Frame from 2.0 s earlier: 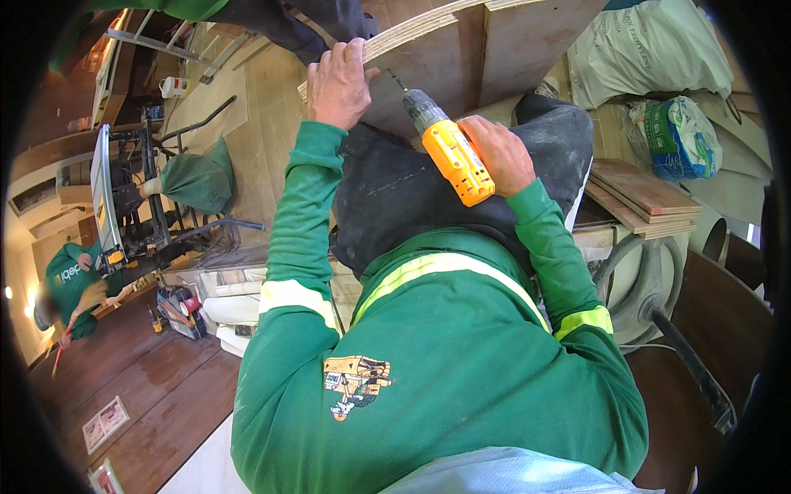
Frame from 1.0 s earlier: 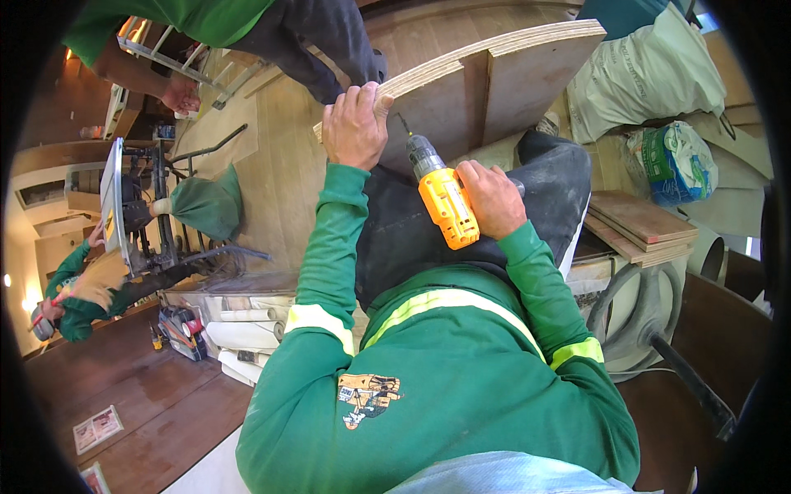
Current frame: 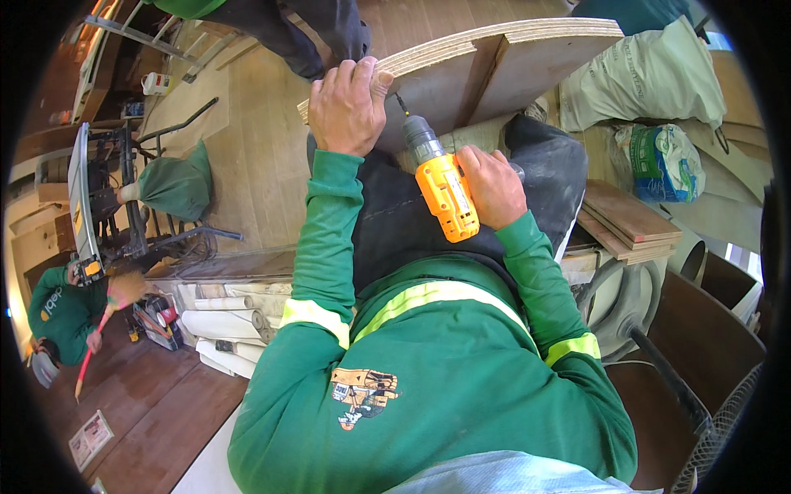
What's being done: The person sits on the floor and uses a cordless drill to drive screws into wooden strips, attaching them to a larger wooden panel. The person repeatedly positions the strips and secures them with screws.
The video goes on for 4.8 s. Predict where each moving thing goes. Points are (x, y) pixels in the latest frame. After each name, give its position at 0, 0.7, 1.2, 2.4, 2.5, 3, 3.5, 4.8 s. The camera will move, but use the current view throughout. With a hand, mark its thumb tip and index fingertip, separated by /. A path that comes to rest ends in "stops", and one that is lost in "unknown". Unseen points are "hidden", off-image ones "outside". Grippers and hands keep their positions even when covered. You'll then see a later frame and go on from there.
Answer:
orange cordless drill: (442, 186) (443, 173) (608, 267) hidden hidden (588, 317) stops
large plywood panel with attached strips: (473, 77) (464, 83) (484, 78) (435, 93) (469, 80) (432, 90) (471, 63) (368, 98)
left hand: (390, 74)/(372, 62) (388, 75)/(370, 62) (397, 85)/(364, 51) (364, 139)/(345, 125) (371, 141)/(350, 126) (375, 143)/(351, 109) (374, 98)/(361, 76) (320, 112)/(312, 93)
right hand: (456, 179)/(461, 164) (463, 168)/(464, 153) (606, 277)/(620, 272) (441, 152)/(446, 82) (370, 133)/(352, 77) (371, 86)/(373, 41) (479, 40)/outside (407, 94)/(402, 34)

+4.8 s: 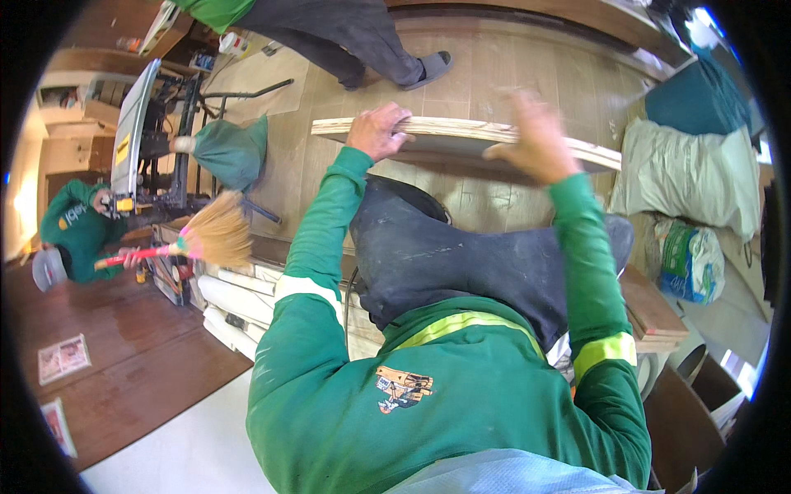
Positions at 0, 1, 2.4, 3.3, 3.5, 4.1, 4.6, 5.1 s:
large plywood panel with attached strips: (460, 142) (460, 152) (488, 167) (499, 169) (503, 171) (513, 179) (503, 172) (510, 171)
left hand: (408, 139)/(407, 118) (338, 140)/(326, 115) (563, 144)/(580, 112) (552, 123)/(570, 100) (559, 127)/(576, 100) (564, 149)/(578, 106) (545, 120)/(550, 84) (552, 115)/(551, 83)
right hand: (497, 151)/(508, 93) (477, 148)/(483, 124) (561, 175)/(589, 146) (583, 274)/(621, 248) (613, 360)/(634, 347) (560, 369)/(565, 368) (571, 361)/(571, 357) (584, 359)/(588, 358)

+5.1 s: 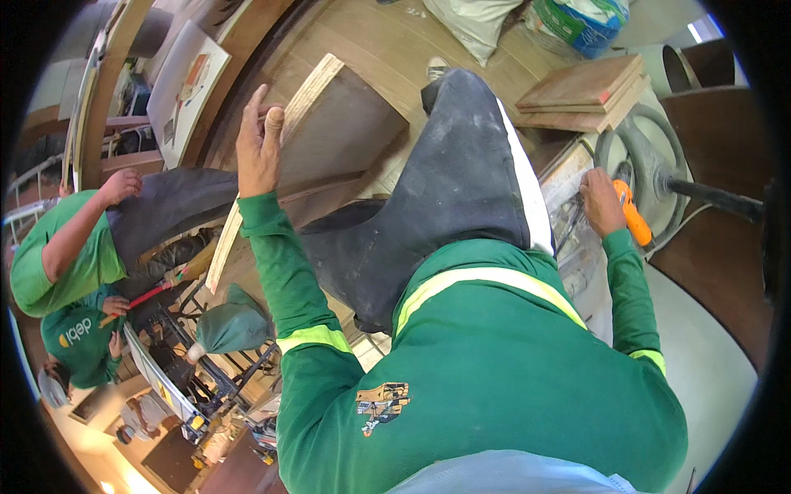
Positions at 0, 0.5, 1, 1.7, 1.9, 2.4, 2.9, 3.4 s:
orange cordless drill: (628, 207) (628, 207) (628, 207) (616, 200) (617, 201) (623, 202) (534, 198) (417, 212)
large plywood panel with attached strips: (324, 161) (304, 169) stops
small screws: hidden (346, 120) (336, 163) (264, 154) (286, 157) (312, 160) (307, 159) (285, 175)
left hand: (278, 108)/(265, 87) (267, 141)/(273, 129) (332, 171)/(334, 170) (280, 160)/(276, 157) (290, 160)/(282, 157) (311, 167)/(320, 159) (302, 166)/(307, 159) (290, 177)/(284, 167)
right hand: (585, 187)/(586, 183) (369, 136)/(366, 128) (422, 170)/(411, 155) (622, 234)/(629, 199) (627, 223)/(633, 195) (629, 217)/(635, 193) (529, 186)/(524, 163) (406, 209)/(397, 182)

